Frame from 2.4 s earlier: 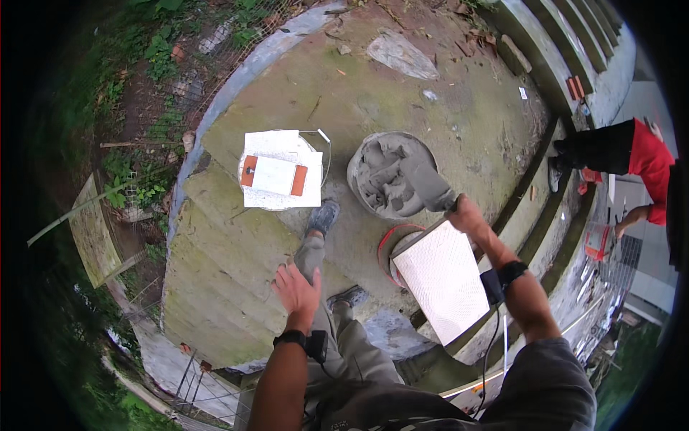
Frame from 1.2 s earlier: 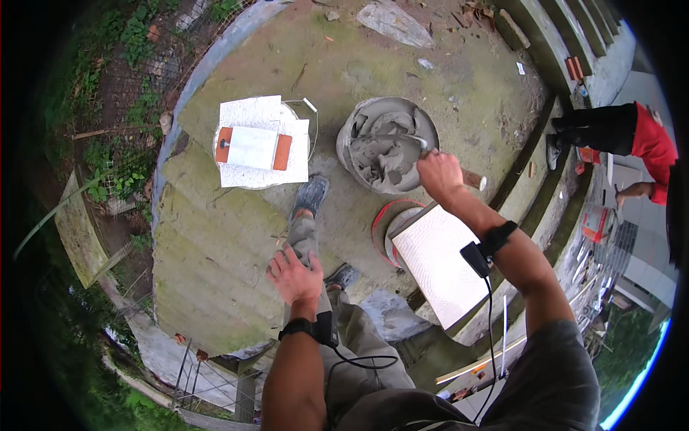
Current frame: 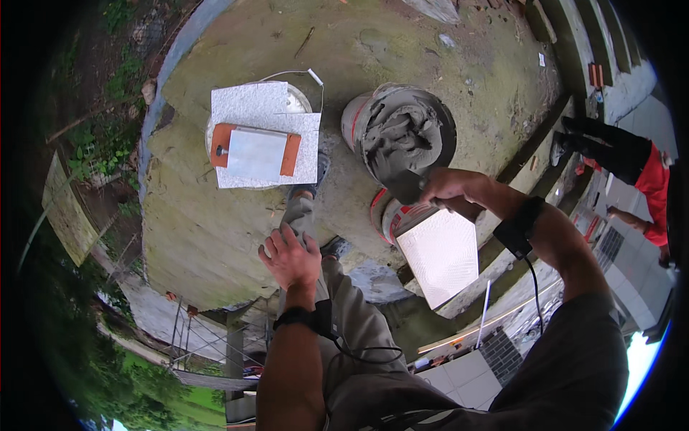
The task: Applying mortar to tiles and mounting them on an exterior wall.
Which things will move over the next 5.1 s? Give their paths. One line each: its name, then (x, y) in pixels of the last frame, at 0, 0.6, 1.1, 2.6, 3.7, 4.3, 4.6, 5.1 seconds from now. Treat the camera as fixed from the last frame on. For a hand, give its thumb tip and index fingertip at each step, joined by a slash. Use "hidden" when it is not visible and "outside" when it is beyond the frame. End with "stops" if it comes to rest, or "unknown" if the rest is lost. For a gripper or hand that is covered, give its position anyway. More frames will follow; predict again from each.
steel trowel with wooden handle: (415, 190) (466, 161) (415, 175) (443, 233) (422, 147) (389, 154) (388, 158) (417, 179)
left hand: (303, 237)/(283, 226) (322, 249)/(305, 237) (324, 243)/(307, 231) (322, 255)/(310, 242) (325, 247)/(312, 235) (333, 224)/(320, 215) (330, 227)/(317, 219) (328, 249)/(314, 239)
right hand: (420, 198)/(428, 201) (482, 191)/(486, 191) (420, 187)/(424, 185) (436, 265)/(434, 265) (425, 166)/(428, 165) (387, 162)/(386, 173) (388, 164)/(385, 175) (414, 199)/(408, 203)

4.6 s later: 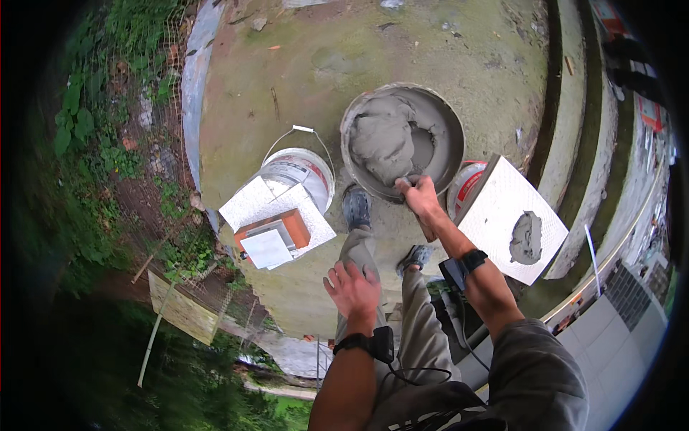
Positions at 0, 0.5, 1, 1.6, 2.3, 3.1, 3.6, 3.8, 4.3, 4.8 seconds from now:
steel trowel with wooden handle: (398, 172) (428, 185) (543, 262) (461, 126) (403, 166) (528, 269) (491, 243) (467, 236) (418, 248) (522, 266)
left hand: (367, 269)/(352, 267) (377, 285)/(361, 282) (388, 286)/(375, 285) (376, 280)/(362, 277) (362, 278)/(350, 274) (375, 282)/(361, 277) (376, 285)/(364, 280) (371, 288)/(360, 281) (364, 290)/(353, 282) (372, 287)/(360, 281)
right hand: (400, 180)/(404, 190) (435, 208)/(435, 212) (535, 292)/(542, 292) (471, 160)/(475, 153) (403, 179)/(414, 183) (518, 287)/(526, 284) (474, 275)/(480, 275) (457, 260)/(464, 263) (425, 267)/(432, 261) (500, 285)/(493, 287)

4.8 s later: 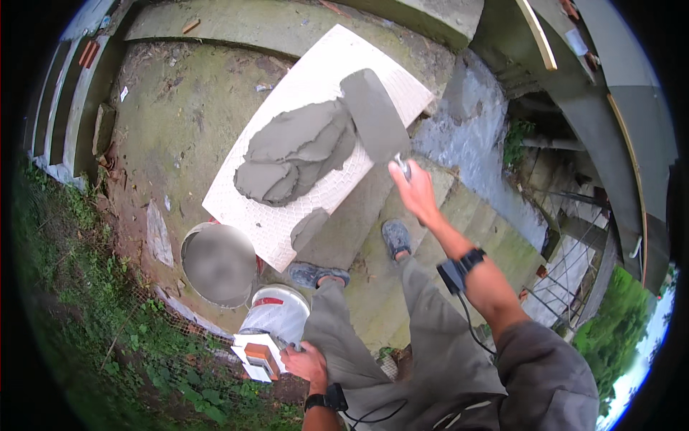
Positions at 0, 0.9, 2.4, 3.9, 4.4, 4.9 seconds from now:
steel trowel with wooden handle: (381, 124) (464, 154) (554, 274) outside outside (587, 344)
left hand: (302, 344)/(293, 348) (287, 340)/(275, 344) (599, 373)/(592, 352) unknown
right hand: (396, 175)/(407, 180) (469, 192)/(476, 198) (533, 318)/(524, 317) outside outside (573, 388)/(576, 373)

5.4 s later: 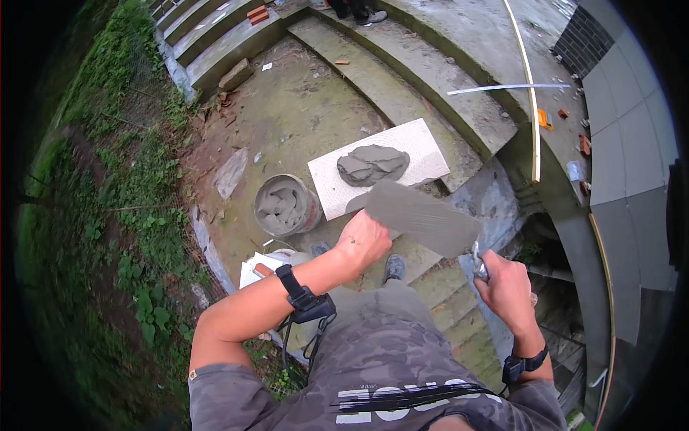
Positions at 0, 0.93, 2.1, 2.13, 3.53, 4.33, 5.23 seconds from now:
steel trowel with wooden handle: (433, 223) (406, 234) (433, 193) (430, 196) (410, 175) (395, 181) (426, 147)
left hand: (371, 243)/(370, 238) (370, 229)/(372, 219) (330, 216)/(322, 226) (317, 221)/(312, 234) (300, 266)/(286, 270) (306, 271)/(293, 276) (311, 263)/(298, 269)
right hand: (481, 277)/(491, 266) (468, 276)/(471, 273) (446, 224)/(457, 225) (442, 223)/(453, 224) (418, 185)/(423, 187) (408, 188)/(415, 188) (442, 154)/(445, 154)

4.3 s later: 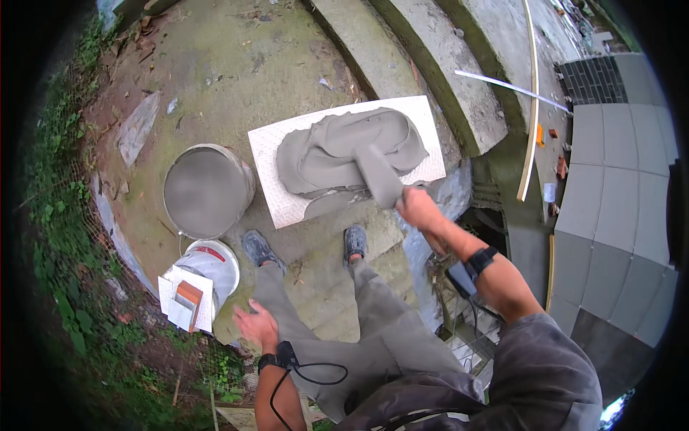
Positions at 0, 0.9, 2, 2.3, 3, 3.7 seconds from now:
steel trowel with wooden handle: (382, 181) (426, 137) (339, 170) (316, 167) (313, 207) (360, 182)
right hand: (403, 199)/(410, 198) (448, 154)/(450, 153) (352, 191)/(355, 194) (327, 184)/(332, 189) (326, 228)/(340, 224) (390, 203)/(392, 202)

